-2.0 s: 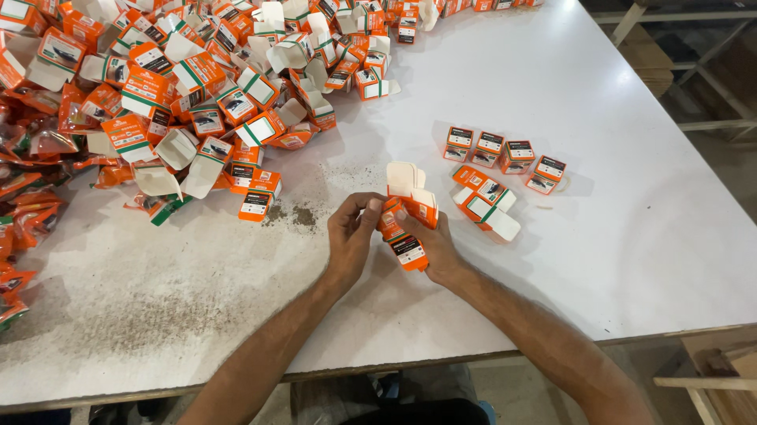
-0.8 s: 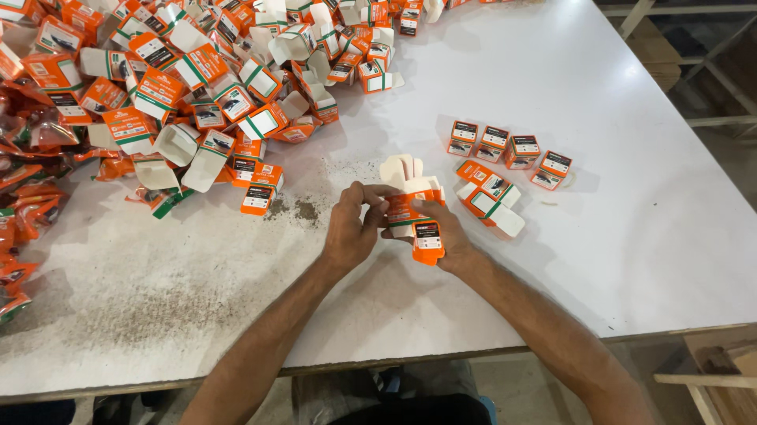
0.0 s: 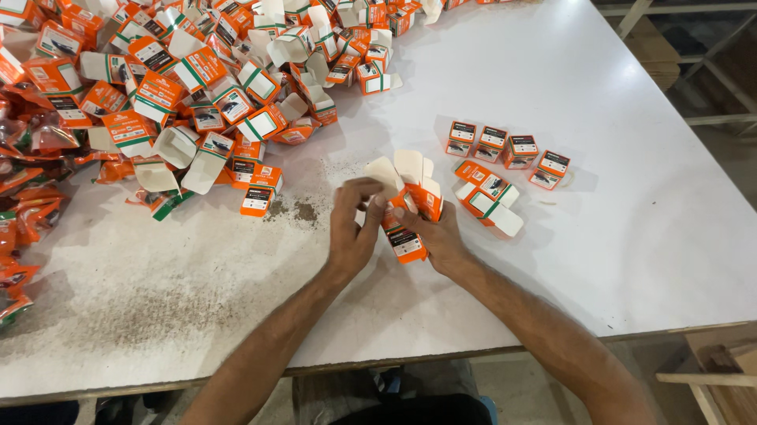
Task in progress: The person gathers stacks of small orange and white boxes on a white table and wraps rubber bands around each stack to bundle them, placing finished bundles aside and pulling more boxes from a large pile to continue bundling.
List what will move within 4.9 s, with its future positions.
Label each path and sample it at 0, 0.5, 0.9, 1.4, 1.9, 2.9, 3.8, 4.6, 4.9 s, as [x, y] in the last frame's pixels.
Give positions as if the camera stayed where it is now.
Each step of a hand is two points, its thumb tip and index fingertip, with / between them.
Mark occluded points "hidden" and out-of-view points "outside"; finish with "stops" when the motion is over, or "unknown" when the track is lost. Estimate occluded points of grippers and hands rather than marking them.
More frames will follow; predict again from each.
thin stack of flat orange cartons: [423, 196] [411, 210] [416, 205] [416, 210] [409, 224] [411, 214] [416, 203] hidden hidden
small orange and white box: [397, 224] [390, 220] [397, 233] [378, 199] hidden hidden hidden hidden hidden
left hand: [379, 201]/[377, 189] [378, 205]/[376, 190] [374, 200]/[379, 201] [365, 190]/[355, 186] [388, 226]/[390, 217] [379, 203]/[369, 187] [395, 212]/[386, 207] [380, 213]/[379, 204] [380, 200]/[380, 177]
right hand: [398, 213]/[397, 200] [382, 231]/[381, 212] [395, 217]/[390, 210] [383, 231]/[409, 180] [391, 220]/[381, 223] [382, 232]/[381, 205] [390, 226]/[397, 193] [410, 204]/[390, 207] [398, 210]/[386, 196]

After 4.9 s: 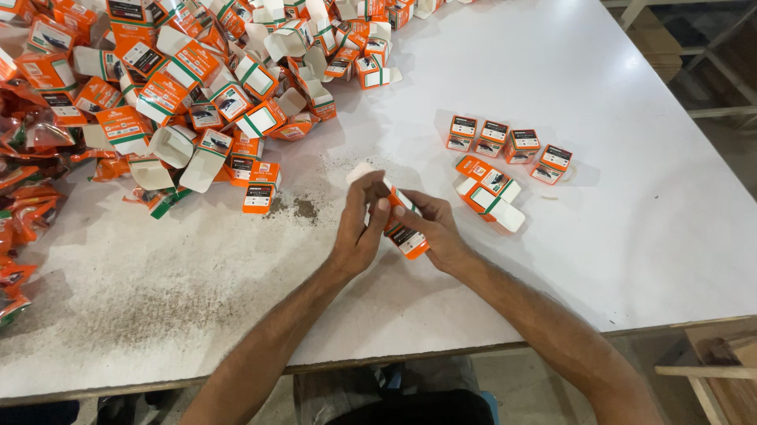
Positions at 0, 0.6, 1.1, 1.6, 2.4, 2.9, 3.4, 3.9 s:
thick stack of flat orange cartons: [490, 191] [490, 191] [490, 191] [490, 191] [413, 188] [435, 186] [414, 230] [440, 191]
small orange and white box: [401, 223] [399, 209] [406, 218] [257, 88] [86, 78] stops
left hand: [382, 198]/[381, 174] [377, 195]/[376, 175] [381, 192]/[394, 193] [291, 158]/[269, 128] [404, 216]/[407, 196] [394, 200]/[398, 215] [341, 163]/[343, 174] [383, 203]/[377, 206]
right hand: [399, 207]/[386, 193] [390, 218]/[395, 182] [407, 199]/[397, 185] [397, 214]/[432, 151] [402, 211]/[402, 169] [439, 179]/[413, 166] [424, 241]/[384, 218] [446, 192]/[413, 175]

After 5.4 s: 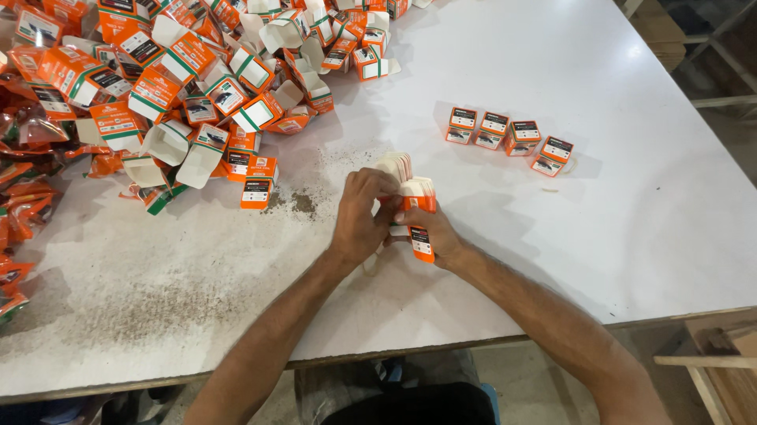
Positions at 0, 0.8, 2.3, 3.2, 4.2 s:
thick stack of flat orange cartons: [414, 207] [410, 197] [423, 183] [408, 207] [413, 191]
small orange and white box: hidden [384, 197] [405, 220] [273, 85] hidden
left hand: [394, 202]/[392, 191] [366, 174]/[377, 187] [383, 197]/[389, 189] [384, 206]/[380, 199] [370, 188]/[364, 166]
right hand: [400, 216]/[387, 198] [382, 223]/[393, 179] [401, 198]/[400, 178] [395, 208]/[381, 206] [382, 225]/[389, 181]

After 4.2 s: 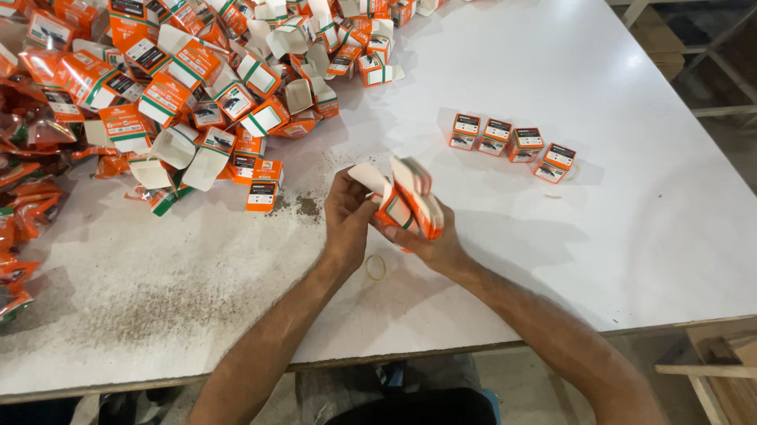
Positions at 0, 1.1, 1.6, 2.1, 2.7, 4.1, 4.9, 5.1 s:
thick stack of flat orange cartons: [420, 197] [434, 188] [419, 196] [421, 195] [415, 207] [415, 209] [426, 193] [423, 191]
small orange and white box: [392, 207] [410, 221] [149, 45] [106, 98] stops
small orange and white box: hidden hidden hidden [403, 210] [394, 209] [266, 151] [314, 146] [314, 146]
left hand: [377, 194]/[371, 172] [383, 200]/[394, 201] [360, 185]/[351, 150] [380, 200]/[376, 191] [376, 192]/[379, 191] [391, 219]/[401, 179] [387, 205]/[382, 182] [387, 195]/[392, 211]
right hand: [388, 231]/[395, 187] [407, 205]/[403, 186] [407, 200]/[395, 194] [412, 209]/[391, 201] [387, 231]/[404, 181] [401, 212]/[389, 202] [400, 211]/[399, 193] [392, 215]/[396, 188]

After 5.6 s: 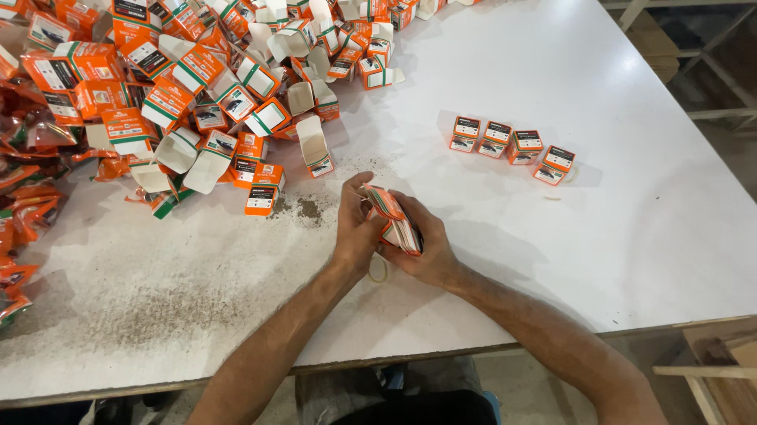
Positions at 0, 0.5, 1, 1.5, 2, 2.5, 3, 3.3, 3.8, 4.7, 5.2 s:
thick stack of flat orange cartons: [405, 224] [425, 195] [430, 193] [424, 192] [420, 212] [437, 190] [417, 201] [425, 193] [413, 198] [427, 197] [421, 194]
small orange and white box: [384, 209] [409, 228] [414, 230] [210, 24] [192, 24] stops
small orange and white box: hidden hidden hidden hidden hidden [407, 211] [394, 211] [403, 224] [400, 208] [104, 27] [104, 27]
left hand: [384, 219]/[371, 181] [395, 207]/[396, 194] [393, 207]/[400, 207] [330, 179]/[312, 141] [386, 207]/[382, 202] [381, 196]/[388, 190] [376, 199]/[376, 180] [382, 194]/[380, 192] [392, 202]/[383, 198] [380, 199]/[378, 193] [383, 196]/[390, 209]
right hand: [380, 247]/[391, 193] [407, 208]/[399, 192] [412, 200]/[402, 193] [404, 203]/[400, 189] [417, 202]/[393, 202] [407, 205]/[404, 189] [387, 229]/[390, 194] [401, 209]/[394, 192] [392, 222]/[405, 183] [413, 204]/[389, 201] [392, 221]/[394, 193]

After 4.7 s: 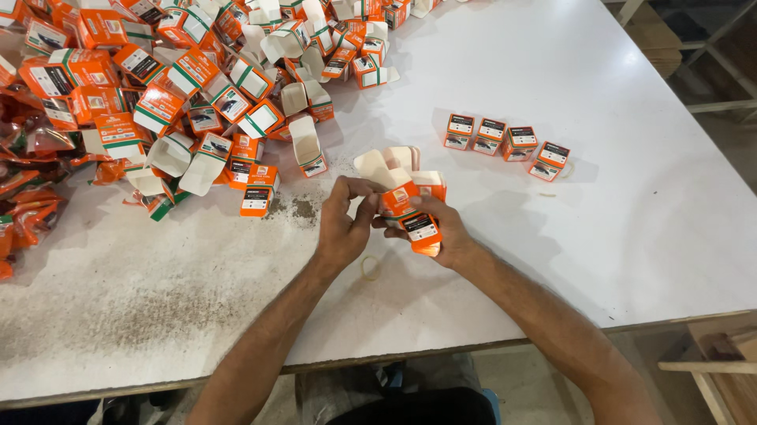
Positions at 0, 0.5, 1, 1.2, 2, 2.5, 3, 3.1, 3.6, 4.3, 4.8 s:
thick stack of flat orange cartons: [423, 195] [417, 192] [411, 198] [423, 191] [422, 185] [412, 210] [425, 185] [420, 184] [418, 186] [414, 195] [408, 214]
small orange and white box: [405, 205] [395, 210] [387, 210] [401, 223] [191, 48] [153, 51] stops
left hand: [375, 198]/[374, 191] [379, 194]/[387, 208] [374, 200]/[372, 179] [382, 200]/[384, 193] [317, 176]/[277, 136] [380, 208]/[384, 191] [378, 197]/[379, 185] [377, 185]/[384, 204] [371, 194]/[380, 184] [381, 195]/[376, 198] [383, 209]/[388, 176]
right hand: [409, 203]/[385, 200] [388, 220]/[391, 191] [381, 230]/[384, 191] [396, 211]/[393, 189] [395, 204]/[399, 177] [401, 206]/[388, 199] [397, 205]/[398, 188] [391, 213]/[397, 188] [390, 214]/[388, 188] [389, 218]/[408, 175] [394, 211]/[382, 205]

